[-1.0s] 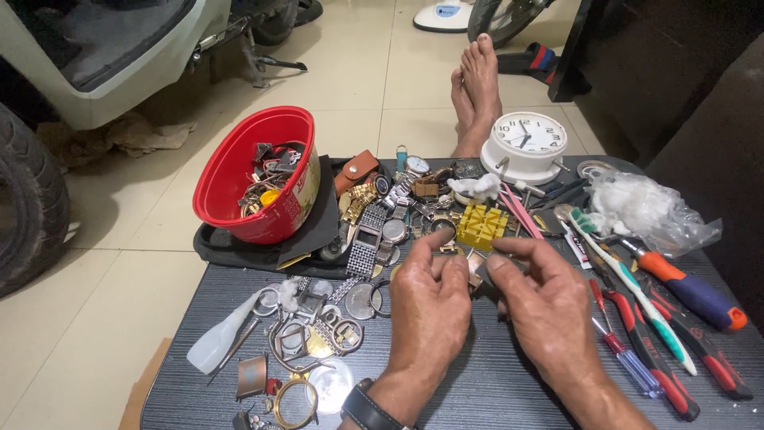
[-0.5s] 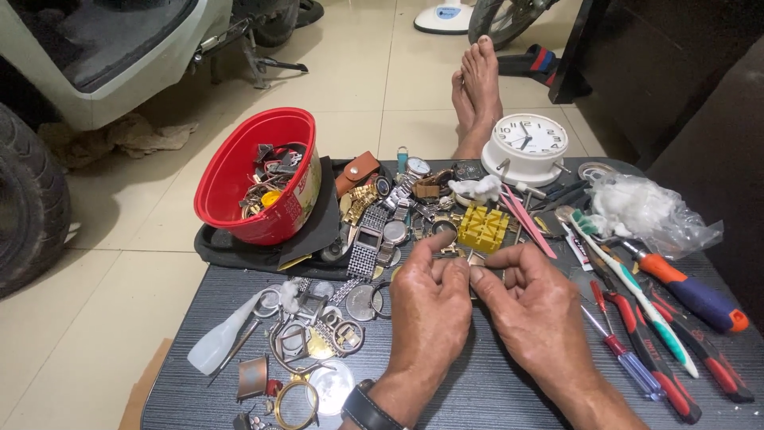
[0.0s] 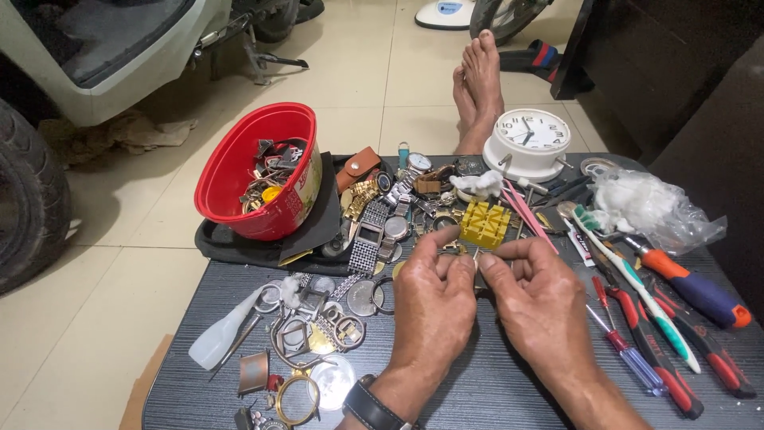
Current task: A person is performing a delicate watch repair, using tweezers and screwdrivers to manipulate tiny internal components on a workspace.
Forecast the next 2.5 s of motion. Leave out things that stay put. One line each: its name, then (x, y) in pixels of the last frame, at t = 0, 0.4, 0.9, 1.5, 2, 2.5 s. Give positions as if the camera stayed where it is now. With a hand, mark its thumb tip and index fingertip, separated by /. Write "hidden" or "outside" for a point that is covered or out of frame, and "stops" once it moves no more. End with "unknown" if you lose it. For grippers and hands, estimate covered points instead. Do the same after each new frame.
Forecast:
small rectangular metal watch case: (476, 260) (476, 258) (481, 260) (476, 257) (483, 268) (485, 274)
left hand: (467, 266)/(459, 228) (465, 263)/(456, 228) (474, 271)/(467, 229) (463, 268)/(471, 240) (472, 268)/(483, 253) (474, 269)/(477, 248)
right hand: (488, 266)/(494, 261) (484, 268)/(489, 270) (492, 264)/(503, 250) (485, 271)/(491, 253) (488, 261)/(495, 249) (493, 259)/(506, 239)

